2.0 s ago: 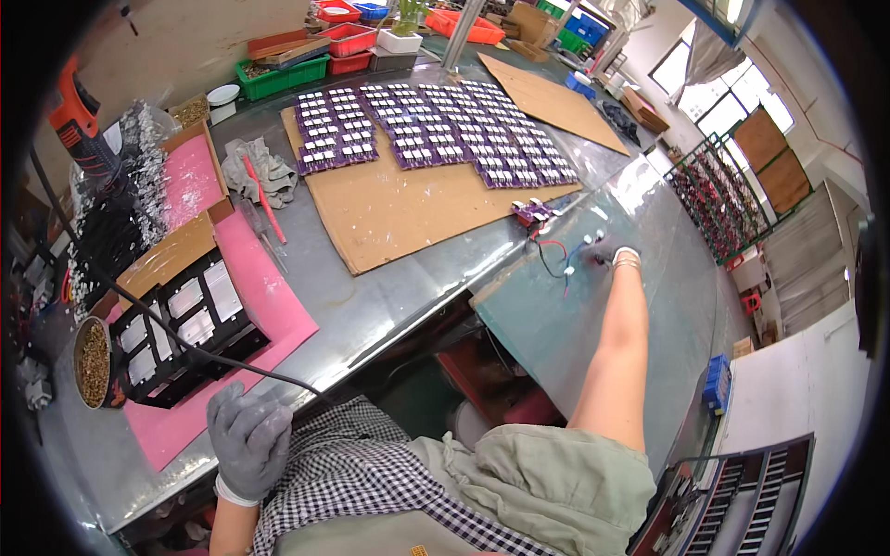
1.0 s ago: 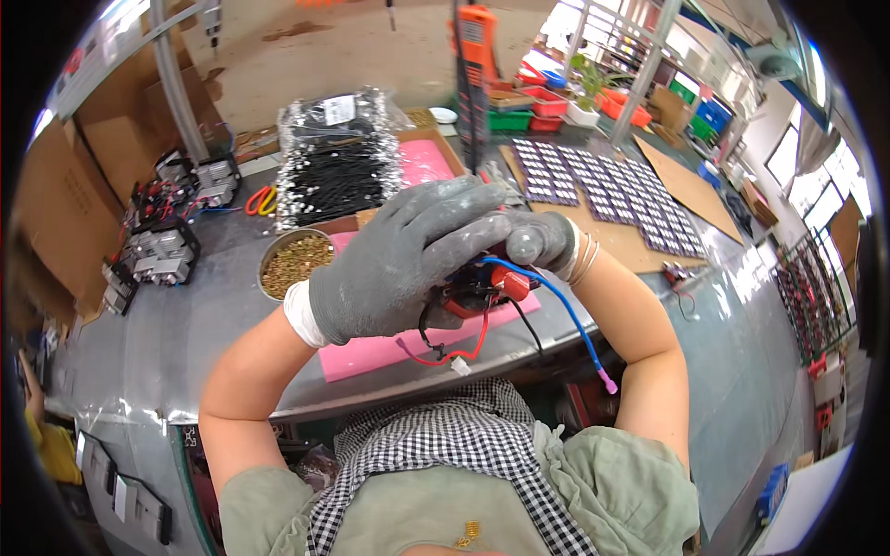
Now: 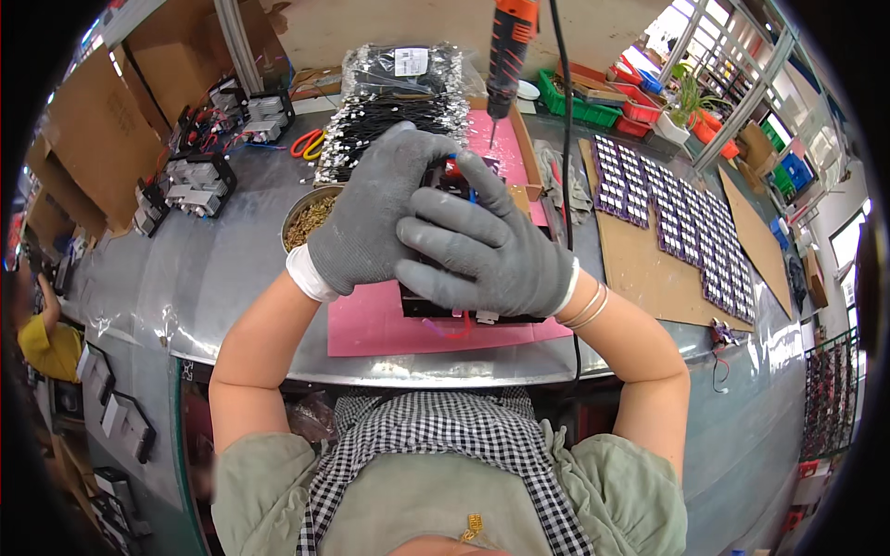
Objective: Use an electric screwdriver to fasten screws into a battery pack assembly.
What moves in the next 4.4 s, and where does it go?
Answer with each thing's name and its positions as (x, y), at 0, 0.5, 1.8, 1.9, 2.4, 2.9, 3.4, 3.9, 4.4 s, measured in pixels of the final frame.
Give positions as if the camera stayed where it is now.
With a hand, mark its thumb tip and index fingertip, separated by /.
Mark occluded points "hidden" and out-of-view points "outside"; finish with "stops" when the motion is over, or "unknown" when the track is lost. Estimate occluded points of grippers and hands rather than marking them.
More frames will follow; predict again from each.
orange and black electric screwdriver: (510, 49) hidden (579, 111) (572, 110) (493, 107) (462, 110) (449, 109) (504, 110) (532, 122)
purple circuit board with wires: (448, 188) (495, 279) (448, 250) stops
small brass screw: hidden hidden hidden hidden hidden (298, 237) (374, 257) (376, 235) (474, 211)
left hand: (453, 238)/(461, 155) (480, 330)/(495, 234) (320, 241)/(318, 238) (322, 239)/(321, 237) (317, 229)/(314, 223) (324, 231)/(323, 203) (366, 262)/(351, 223) (380, 248)/(368, 215) (454, 278)/(413, 164)
right hand: (438, 279)/(424, 266) (482, 59)/(503, 31) (617, 77)/(575, 82) (609, 75)/(567, 83) (510, 63)/(471, 82) (462, 57)/(434, 65) (412, 61)/(387, 53) (514, 46)/(467, 15) (566, 71)/(538, 22)

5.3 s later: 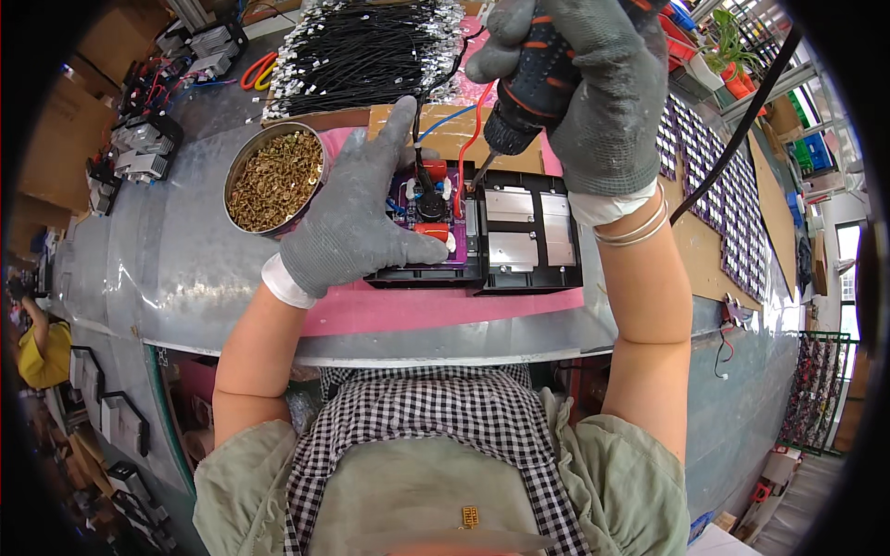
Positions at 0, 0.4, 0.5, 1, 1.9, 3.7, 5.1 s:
orange and black electric screwdriver: (545, 69) (523, 75) (517, 73) (514, 73) hidden (422, 20) (367, 69)
small brass screw: (470, 188) (467, 197) (465, 199) (461, 208) hidden hidden hidden
small brass screw: hidden hidden hidden hidden (251, 211) (340, 218) hidden
left hand: (445, 253)/(403, 102) (446, 256)/(412, 101) (444, 252)/(413, 98) (441, 245)/(413, 102) (275, 202)/(257, 152) (395, 261)/(395, 94) (331, 179)/(330, 101)

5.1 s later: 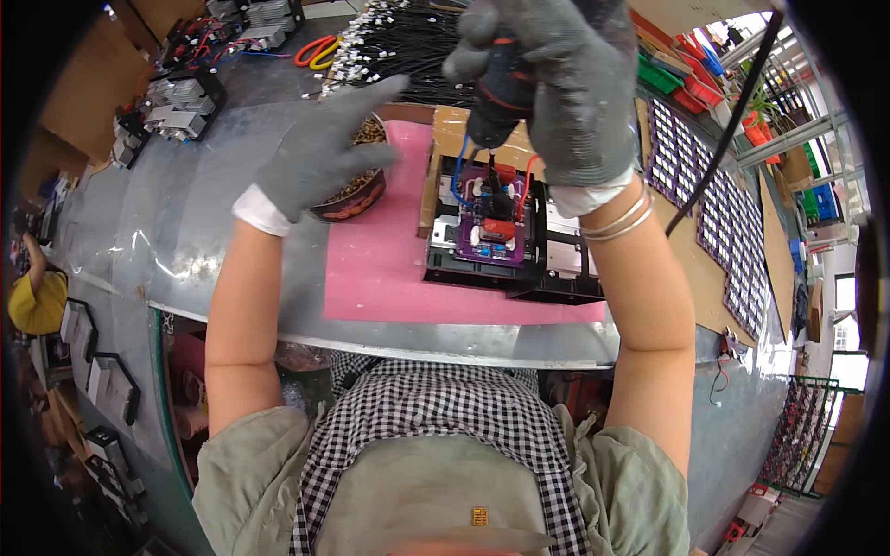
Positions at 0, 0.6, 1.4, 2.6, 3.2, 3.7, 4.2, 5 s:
orange and black electric screwdriver: (510, 72) (605, 66) (636, 112) (691, 140) (700, 121) (680, 142) (733, 150) (795, 207)
small brass screw: hidden hidden (407, 230) (546, 254) hidden hidden hidden hidden
small brass screw: hidden hidden hidden hidden hidden (419, 247) (509, 253) (618, 280)
left hand: (402, 165)/(415, 90) (330, 166)/(334, 159) (400, 234)/(376, 160) (462, 258)/(453, 143) (327, 156)/(326, 129) (429, 259)/(413, 167) (415, 135)/(418, 78) (439, 28)/(434, 25)

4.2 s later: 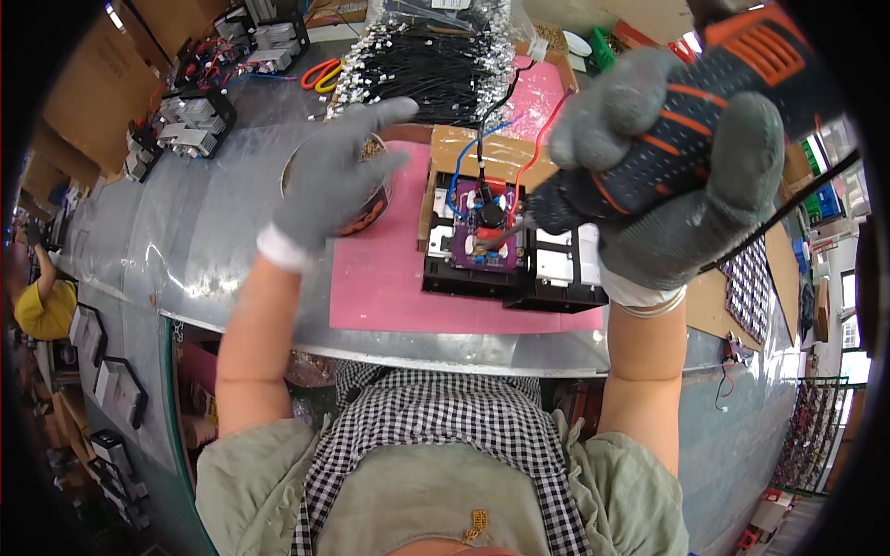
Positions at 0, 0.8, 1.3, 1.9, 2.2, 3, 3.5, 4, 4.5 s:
orange and black electric screwdriver: (681, 132) (735, 168) (723, 163) (695, 139) (694, 136) (597, 107) (486, 121) (524, 90) (497, 104)
short black wire with terminals: hidden hidden (426, 59) (386, 69) (381, 78) (427, 206) (431, 178) (437, 146) (437, 146)
small brass screw: (480, 249) (583, 267) (555, 284) (532, 274) (522, 262) hidden hidden hidden hidden
left hand: (407, 155)/(407, 102) (428, 53)/(424, 50) (424, 60)/(421, 49) (351, 50)/(367, 49) (340, 74)/(351, 68) (412, 205)/(407, 187) (451, 287)/(463, 237) (469, 289)/(441, 150) (469, 284)/(442, 154)
right hand: (785, 129)/(643, 96) (802, 200)/(713, 160) (786, 189)/(724, 57) (741, 137)/(648, 74) (746, 122)/(631, 129) (579, 85)/(525, 104) (394, 141)/(403, 82) outside outside/(475, 5)

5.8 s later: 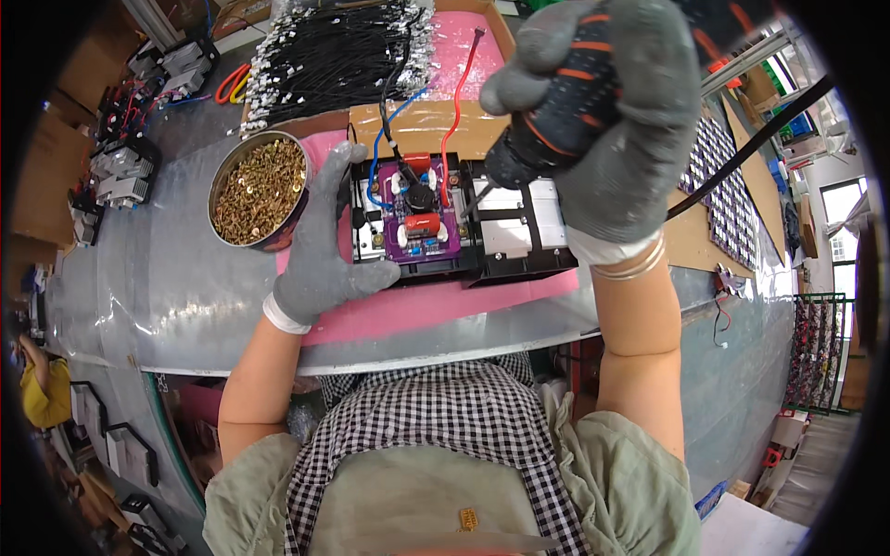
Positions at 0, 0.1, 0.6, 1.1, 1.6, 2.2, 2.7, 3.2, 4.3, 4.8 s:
orange and black electric screwdriver: (591, 86) (591, 98) (572, 91) (617, 72) outside stops
purple circuit board with wires: (420, 208) (420, 208) (420, 208) (396, 227) hidden hidden hidden (74, 257) stops
purple circuit board with wires: (729, 282) (729, 282) (729, 282) (729, 282) (729, 282) (740, 277) (745, 294) (602, 317) (276, 142) (419, 350)
black and silver battery pack: (412, 222) (412, 222) (410, 226) (378, 244) hidden hidden hidden (80, 271) stops
left hand: (398, 276)/(348, 146) (397, 272)/(349, 144) (399, 276)/(351, 150) (393, 307)/(355, 174) (146, 251)/(116, 231) (154, 225)/(133, 208) (485, 164)/(624, 18) (487, 276)/(668, 250) (330, 176)/(319, 80) (410, 349)/(435, 228)
right hand: (560, 14)/(550, 17) (604, 44)/(568, 36) (623, 52)/(536, 60) (697, 27)/(553, 45) (522, 311)/(519, 268) (728, 266)/(734, 265) (788, 287)/(781, 272) (644, 195)/(632, 177) (303, 293)/(232, 299) outside

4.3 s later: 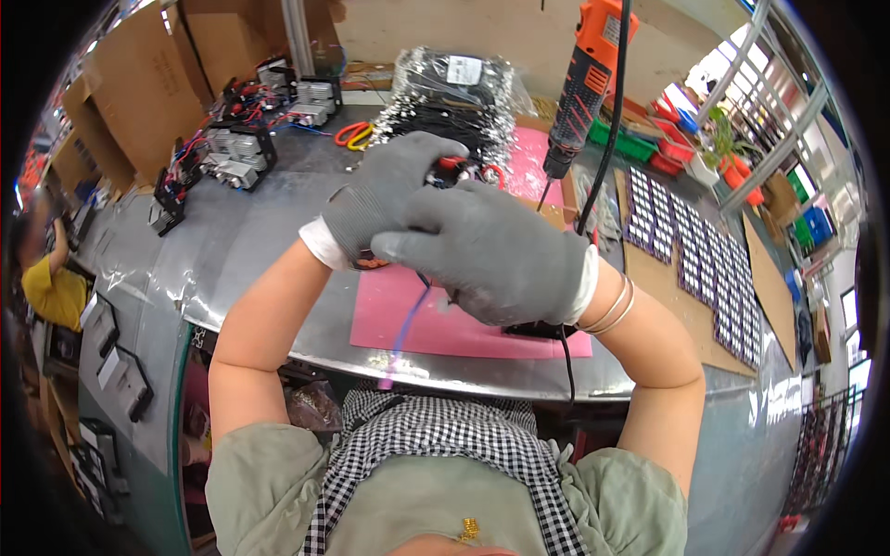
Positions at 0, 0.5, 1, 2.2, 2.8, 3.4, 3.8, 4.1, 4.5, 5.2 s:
orange and black electric screwdriver: (587, 81) (587, 81) hidden (597, 133) (717, 219) (585, 150) (550, 139) (543, 143) (553, 153) (634, 183)
purple circuit board with wires: (452, 177) (500, 308) (369, 228) (493, 266) (500, 276) stops
black and silver battery pack: (540, 325) (540, 325) (546, 286) (489, 291) stops
small brass screw: hidden hidden hidden hidden hidden hidden (347, 235) (400, 253) (415, 266) (498, 274)
left hand: (450, 217)/(459, 156) (470, 350)/(510, 265) (379, 249)/(366, 185) (496, 295)/(491, 232) (361, 238)/(358, 224) (371, 219)/(369, 209) (359, 227)/(358, 184) (399, 258)/(377, 202) (405, 277)/(397, 206) (476, 304)/(451, 227)
right hand: (429, 269)/(393, 247) (553, 97)/(557, 84) (547, 327)/(560, 227) (605, 110)/(617, 86) (723, 198)/(691, 192) (605, 103)/(539, 118) (575, 97)/(507, 122) (506, 87)/(473, 100) (524, 99)/(505, 93) (605, 114)/(606, 89)

